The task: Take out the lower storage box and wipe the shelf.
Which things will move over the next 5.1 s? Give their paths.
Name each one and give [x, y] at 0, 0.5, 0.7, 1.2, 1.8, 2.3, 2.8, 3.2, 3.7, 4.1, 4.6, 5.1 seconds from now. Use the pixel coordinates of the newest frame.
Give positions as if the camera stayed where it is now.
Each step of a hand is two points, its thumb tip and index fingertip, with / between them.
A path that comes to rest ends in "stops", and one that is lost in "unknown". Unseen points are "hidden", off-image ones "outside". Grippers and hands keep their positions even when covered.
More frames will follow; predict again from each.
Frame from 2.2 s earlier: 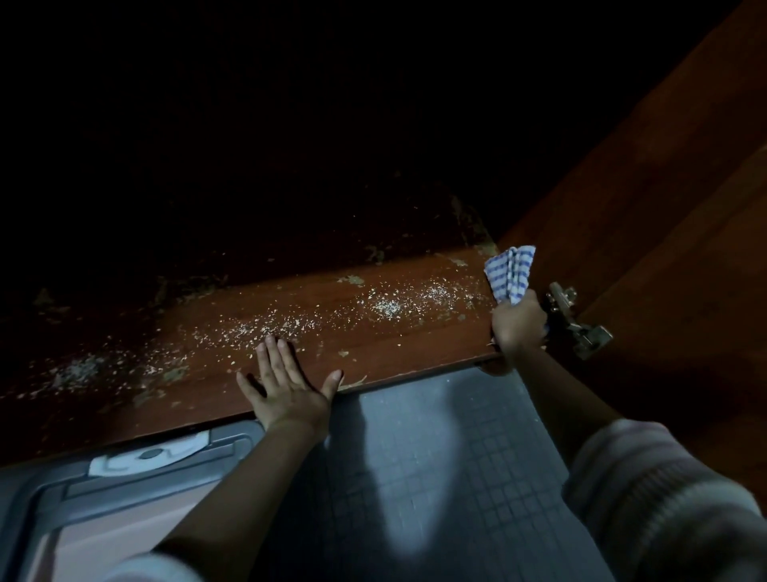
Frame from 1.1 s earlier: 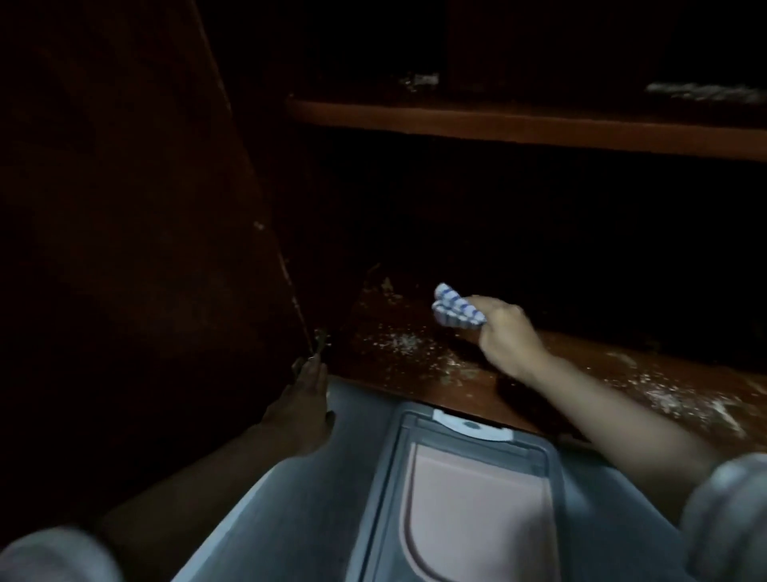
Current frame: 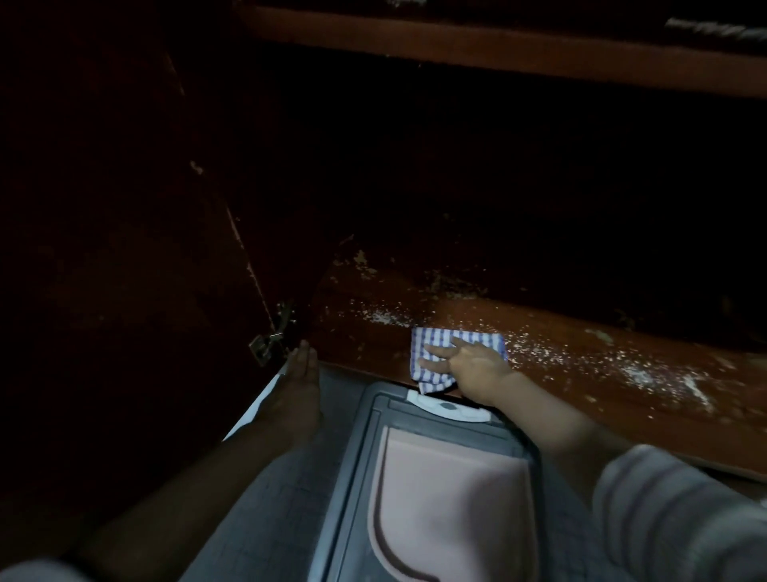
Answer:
blue and white checked cloth: [451, 354] [536, 376] [563, 383] [551, 380] [373, 303] [361, 308] [474, 333] [475, 333] [339, 299] [387, 307] [540, 344] [547, 318]
white crumbs: [551, 354] [531, 341] [532, 344] [520, 344] [523, 344] [523, 344] [594, 364] [555, 357] [555, 357] [555, 357] [651, 373] [675, 362]
left hand: [311, 400]/[304, 340] [382, 384]/[378, 337] [400, 376]/[384, 340] [395, 376]/[368, 350] [345, 373]/[334, 350] [321, 435]/[324, 365] [379, 360]/[375, 324] [363, 354]/[356, 326] [327, 362]/[313, 347] [348, 350]/[326, 342] [461, 351]/[430, 327] [506, 387]/[468, 366]
right hand: [463, 364]/[414, 352] [557, 391]/[495, 367] [587, 395]/[521, 372] [561, 393]/[528, 372] [374, 308]/[355, 297] [355, 319]/[325, 311] [469, 340]/[435, 327] [503, 330]/[459, 300] [323, 300]/[306, 285] [371, 324]/[352, 302] [526, 355]/[496, 330] [541, 316]/[508, 288]

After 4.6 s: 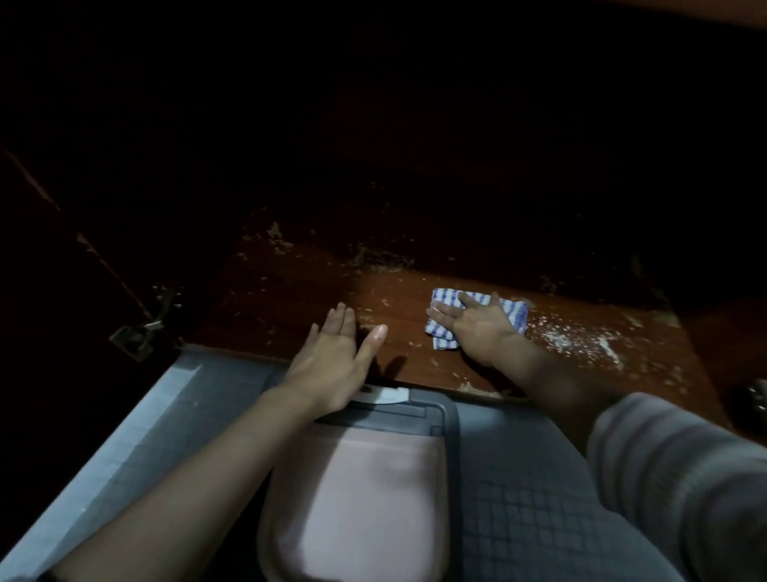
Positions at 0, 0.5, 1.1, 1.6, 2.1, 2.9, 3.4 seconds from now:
blue and white checked cloth: [470, 316] [475, 288] [426, 283] [530, 302] [489, 333] [493, 363] [511, 326]
white crumbs: [569, 340] [591, 327] [591, 327] [591, 327] [599, 335] [592, 336] [625, 339]
left hand: [381, 328]/[351, 304] [431, 363]/[396, 344] [431, 361]/[395, 378] [431, 365]/[389, 375] [422, 368]/[394, 372] [424, 365]/[401, 378] [398, 358]/[380, 370]
right hand: [456, 327]/[427, 303] [469, 286]/[436, 257] [408, 293]/[390, 269] [520, 307]/[487, 277] [486, 345]/[442, 323] [501, 374]/[445, 358] [514, 331]/[468, 306]

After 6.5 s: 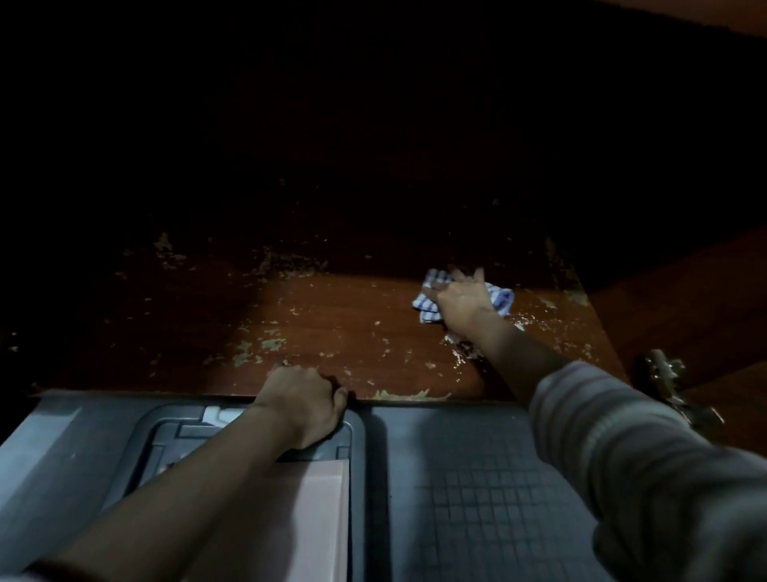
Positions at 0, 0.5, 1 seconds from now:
blue and white checked cloth: [459, 298] [543, 272] [583, 301]
right hand: [446, 304]/[426, 279] [583, 273]/[548, 230] [604, 321]/[613, 300]

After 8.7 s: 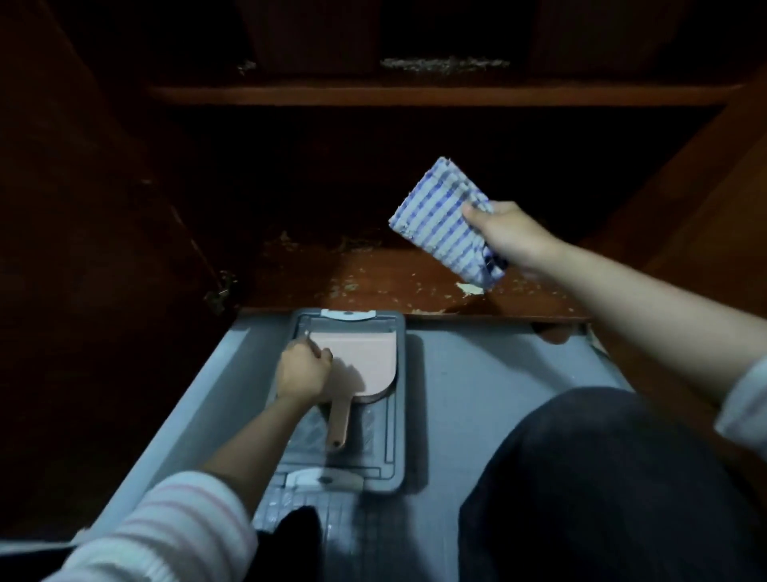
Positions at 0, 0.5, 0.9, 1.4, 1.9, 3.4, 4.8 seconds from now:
blue and white checked cloth: [447, 221] [475, 230] [510, 212] [535, 227] [501, 268] [475, 296] [503, 277]
pink dustpan: [355, 365] [348, 363] [382, 329] [464, 363] [459, 364] [454, 344] [462, 348]
white crumbs: [471, 288] [471, 288] [471, 288] [471, 288] [471, 288] [463, 321] [471, 336]
left hand: [324, 348]/[320, 359] [348, 394]/[354, 411] [392, 355]/[398, 364] [475, 379]/[476, 391] [469, 377]/[469, 390] [473, 353]/[472, 370] [474, 360]/[472, 378]
right hand: [460, 203]/[452, 228] [485, 208]/[472, 226] [517, 199]/[507, 222] [540, 230]/[533, 233] [495, 276]/[502, 267] [464, 301]/[471, 291] [500, 290]/[507, 286]

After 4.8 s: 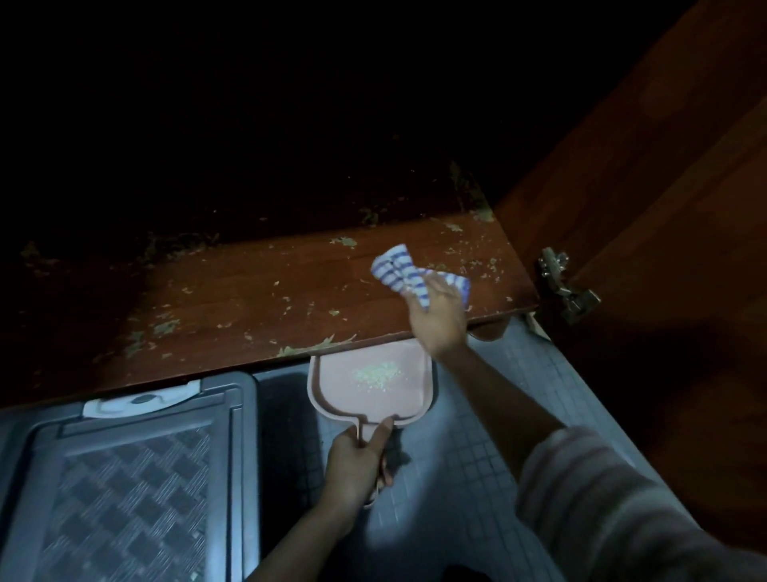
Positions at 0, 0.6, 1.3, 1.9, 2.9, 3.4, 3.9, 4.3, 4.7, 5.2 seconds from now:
blue and white checked cloth: [410, 277] [463, 216] [382, 287] [336, 293] [448, 363] [443, 448] [443, 448] [443, 448] [443, 448] hidden
pink dustpan: [370, 383] [361, 380] [349, 385] [352, 390] [340, 422] [331, 411] [306, 377] hidden hidden hidden
white crumbs: [378, 374] [367, 373] [352, 381] [357, 387] [347, 418] [340, 404] [321, 376] hidden hidden hidden
left hand: [386, 416]/[386, 455] [381, 414]/[382, 448] [370, 418]/[371, 444] [378, 421]/[388, 456] [370, 470]/[373, 510] [362, 460]/[367, 496] [278, 469]/[313, 532] unknown
right hand: [410, 290]/[420, 279] [472, 223]/[468, 236] [399, 285]/[393, 308] [344, 285]/[356, 300] [454, 364]/[466, 376] [431, 366]/[428, 407] [411, 358]/[405, 349] unknown

